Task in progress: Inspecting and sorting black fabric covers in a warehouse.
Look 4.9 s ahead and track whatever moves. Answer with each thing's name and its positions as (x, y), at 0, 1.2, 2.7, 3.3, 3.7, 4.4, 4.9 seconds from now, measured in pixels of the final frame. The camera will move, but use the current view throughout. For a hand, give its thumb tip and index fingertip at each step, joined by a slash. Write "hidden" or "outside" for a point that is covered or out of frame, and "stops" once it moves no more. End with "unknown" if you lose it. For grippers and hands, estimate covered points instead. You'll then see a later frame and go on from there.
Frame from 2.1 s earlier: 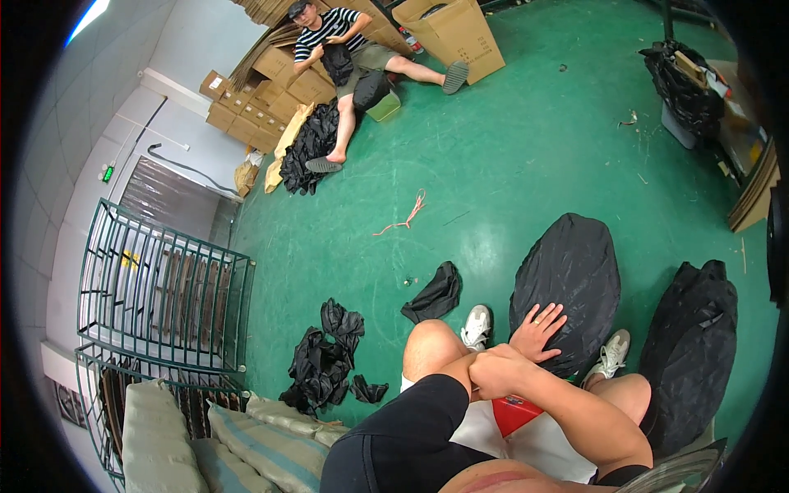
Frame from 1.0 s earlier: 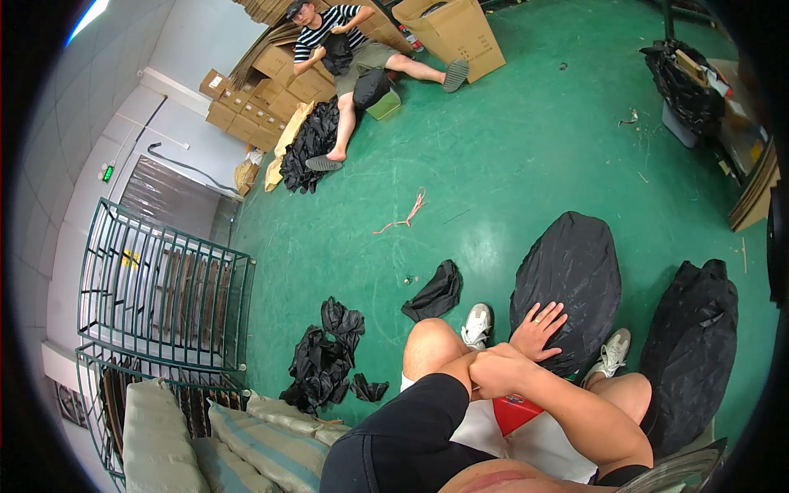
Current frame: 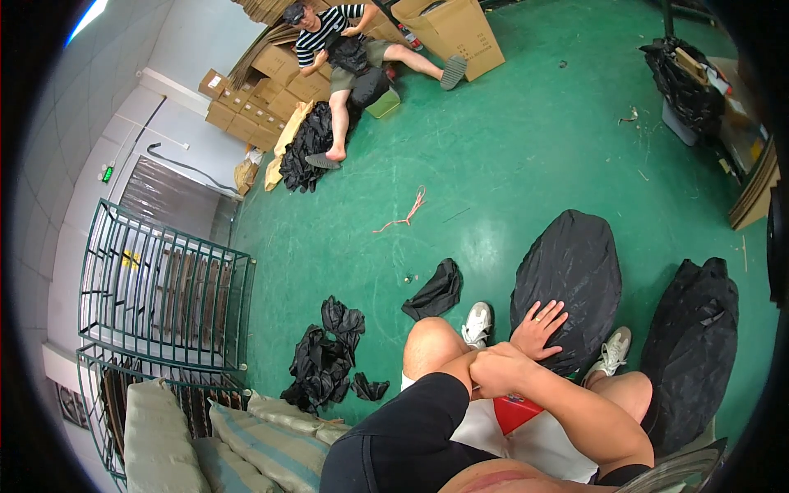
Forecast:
black fabric cover: (435, 292) (435, 292) (435, 292) (435, 292) (428, 286) (384, 265) (549, 259)
right hand: (471, 397)/(485, 379) (468, 397)/(484, 379) (481, 365)/(490, 344) (540, 361)/(554, 345) (547, 360)/(560, 343) (527, 304)/(534, 280) (584, 247)/(594, 209)

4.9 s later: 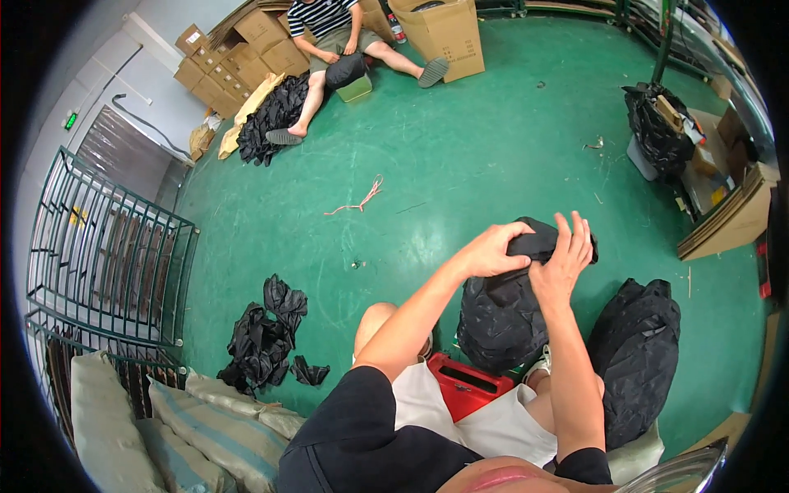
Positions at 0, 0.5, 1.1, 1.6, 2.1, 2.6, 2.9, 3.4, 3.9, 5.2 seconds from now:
black fabric cover: (530, 253) (497, 255) (468, 266) (490, 248) (497, 214) (510, 229) (518, 224) (516, 225) (521, 250) (538, 228)
left hand: (528, 261)/(534, 237) (512, 262)/(516, 240) (493, 252)/(485, 257) (479, 210)/(486, 223) (534, 263)/(535, 259) (478, 202)/(451, 183) (494, 219)/(502, 226) (500, 231)/(503, 219) (462, 212)/(489, 213) (447, 189)/(469, 183)
right hand: (544, 251)/(559, 219) (531, 268)/(544, 250) (501, 277)/(507, 264) (536, 270)/(541, 259) (533, 242)/(533, 228) (557, 232)/(539, 228) (567, 229)/(546, 220) (543, 237)/(547, 231) (575, 252)/(560, 253) (610, 241)/(592, 222)

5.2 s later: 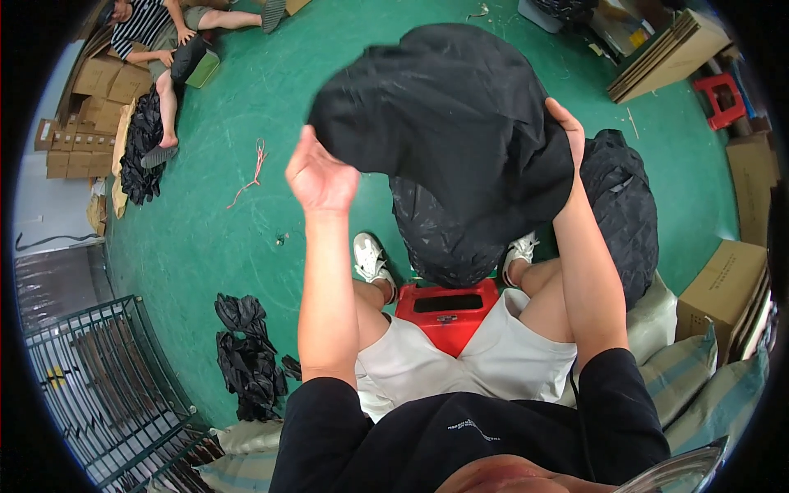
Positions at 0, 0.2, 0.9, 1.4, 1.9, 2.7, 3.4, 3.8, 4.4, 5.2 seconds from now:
black fabric cover: (450, 129) (468, 101) (441, 116) (418, 113) (416, 136) (433, 121) (442, 70) (447, 174) (454, 185) (452, 189)
left hand: (312, 124)/(338, 104) (357, 131)/(371, 124) (363, 124)/(372, 99) (349, 131)/(342, 99) (364, 136)/(352, 93) (343, 128)/(347, 105) (365, 92)/(370, 80) (395, 165)/(400, 172) (408, 206)/(410, 219) (421, 234)/(406, 239)
right hand: (546, 105)/(514, 89) (547, 103)/(519, 85) (540, 103)/(518, 90) (513, 105)/(504, 83) (502, 115)/(501, 113) (522, 97)/(511, 81) (528, 69)/(522, 56) (491, 169)/(488, 172) (495, 210)/(496, 222) (497, 232)/(494, 238)

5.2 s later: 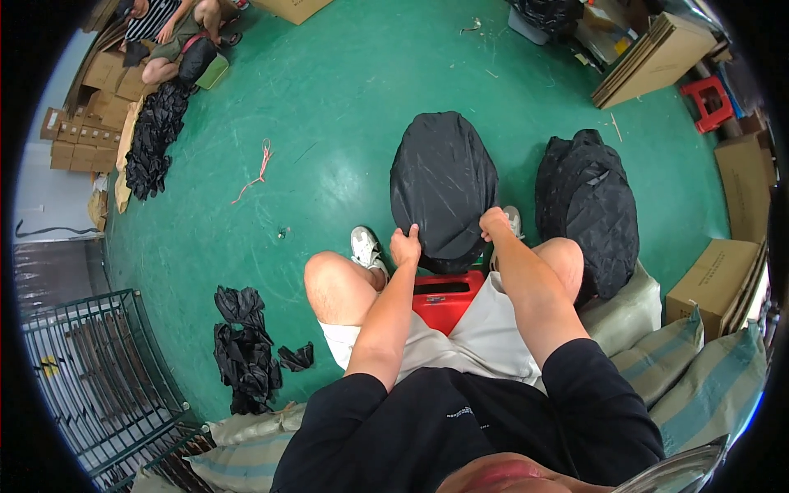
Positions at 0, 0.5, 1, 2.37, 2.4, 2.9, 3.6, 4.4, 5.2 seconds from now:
black fabric cover: (296, 357) (296, 357) (296, 357) (296, 357) (296, 357) (296, 357) (286, 349) (266, 285) (492, 69)
left hand: (415, 225)/(401, 231) (448, 180)/(420, 159) (461, 197)/(436, 173) (416, 170)/(394, 188) (416, 169)/(395, 188) (405, 174)/(385, 179) (324, 342)/(309, 356) (278, 294)/(272, 296) (392, 137)/(397, 126)
right hand: (486, 225)/(482, 230) (486, 223)/(487, 227) (456, 156)/(472, 135) (465, 150)/(494, 162) (467, 150)/(496, 162) (459, 164)/(469, 148) (443, 183)/(460, 172) (398, 217)/(399, 199) (463, 106)/(465, 88)

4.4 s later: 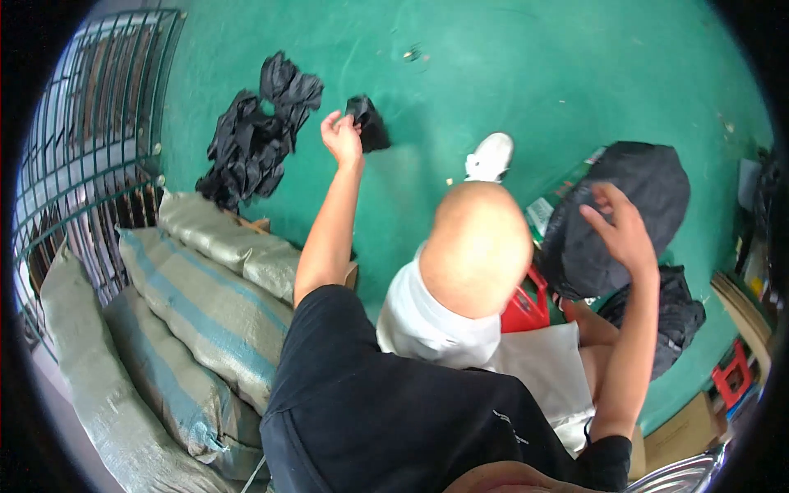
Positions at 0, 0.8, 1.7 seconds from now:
black fabric cover: (367, 124) (765, 314) (764, 257)
left hand: (347, 119)/(337, 114) (689, 186)/(689, 172) (714, 128)/(708, 97)
right hand: (587, 213)/(599, 193) (732, 260)/(739, 241) (750, 260)/(748, 234)

